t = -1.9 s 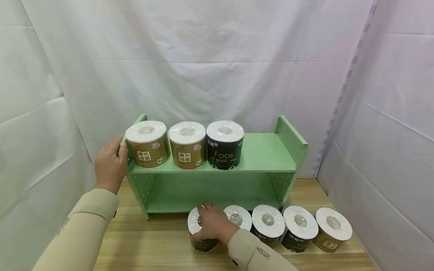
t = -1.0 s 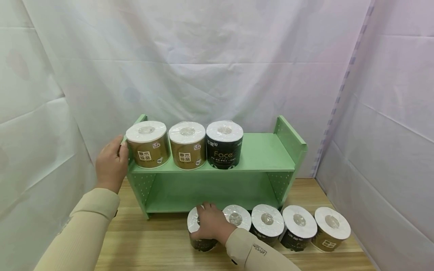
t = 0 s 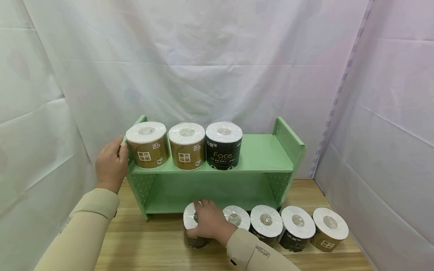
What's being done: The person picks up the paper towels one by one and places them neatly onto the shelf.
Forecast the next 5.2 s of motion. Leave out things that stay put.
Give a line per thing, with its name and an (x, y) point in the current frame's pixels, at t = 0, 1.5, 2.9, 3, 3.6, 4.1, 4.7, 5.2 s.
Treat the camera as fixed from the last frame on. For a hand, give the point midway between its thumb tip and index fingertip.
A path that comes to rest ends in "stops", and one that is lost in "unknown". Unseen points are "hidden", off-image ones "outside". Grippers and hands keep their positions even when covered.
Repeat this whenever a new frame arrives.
black-wrapped paper roll: (199, 225) (198, 218) (226, 202) (229, 200) (244, 192) (258, 177) (265, 161) (266, 152)
right hand: (191, 218) (193, 210) (225, 192) (228, 191) (246, 180) (260, 164) (265, 146) (265, 139)

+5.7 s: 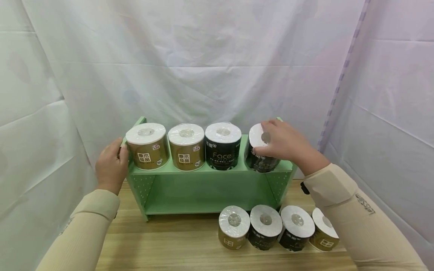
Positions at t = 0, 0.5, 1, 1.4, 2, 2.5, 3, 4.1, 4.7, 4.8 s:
right hand: (259, 136) (253, 135) (252, 133) (251, 131) (252, 129) (252, 129) (252, 129) (253, 126) (260, 131) (261, 133)

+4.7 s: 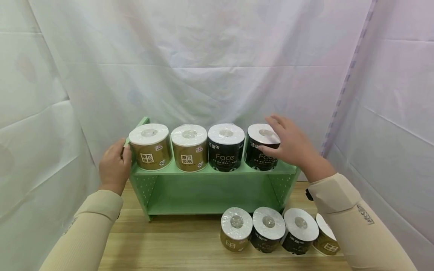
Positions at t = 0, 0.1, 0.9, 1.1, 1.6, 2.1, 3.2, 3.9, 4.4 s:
right hand: (263, 132) (264, 135) (271, 150) (272, 155) (274, 168) (275, 177) (266, 192) (261, 198) (255, 205)

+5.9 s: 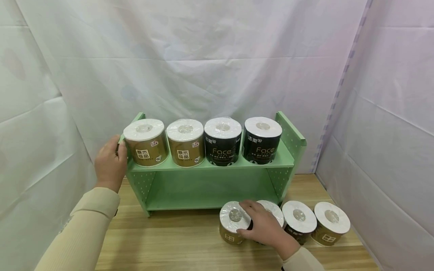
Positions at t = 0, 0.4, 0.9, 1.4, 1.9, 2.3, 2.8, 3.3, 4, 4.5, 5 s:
right hand: (239, 218) (236, 219) (234, 221) (233, 220) (233, 219) (232, 218) (233, 218) (233, 217) (232, 218) (231, 219) (228, 219)

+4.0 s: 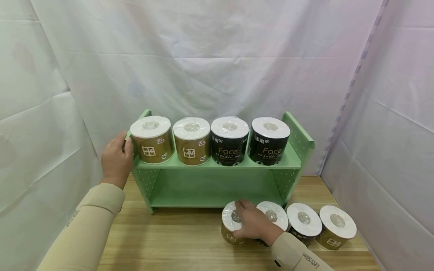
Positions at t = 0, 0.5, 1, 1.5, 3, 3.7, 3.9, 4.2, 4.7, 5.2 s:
gold-wrapped paper roll: (237, 223) (235, 223) (232, 223) (227, 224) (206, 217) (199, 208) (198, 205) (195, 201) (190, 197) (186, 194)
right hand: (235, 218) (234, 219) (232, 219) (227, 219) (207, 213) (199, 204) (197, 202) (193, 198) (189, 194) (185, 191)

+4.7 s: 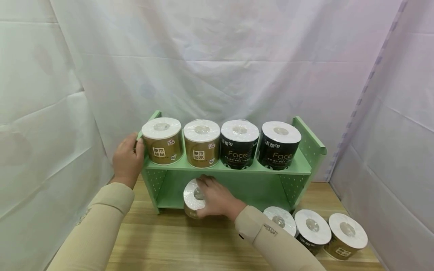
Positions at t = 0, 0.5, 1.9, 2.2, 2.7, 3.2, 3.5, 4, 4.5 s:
gold-wrapped paper roll: (198, 199) (194, 195) (183, 191) (181, 190) (179, 189) stops
right hand: (196, 196) (192, 193) (180, 189) unknown

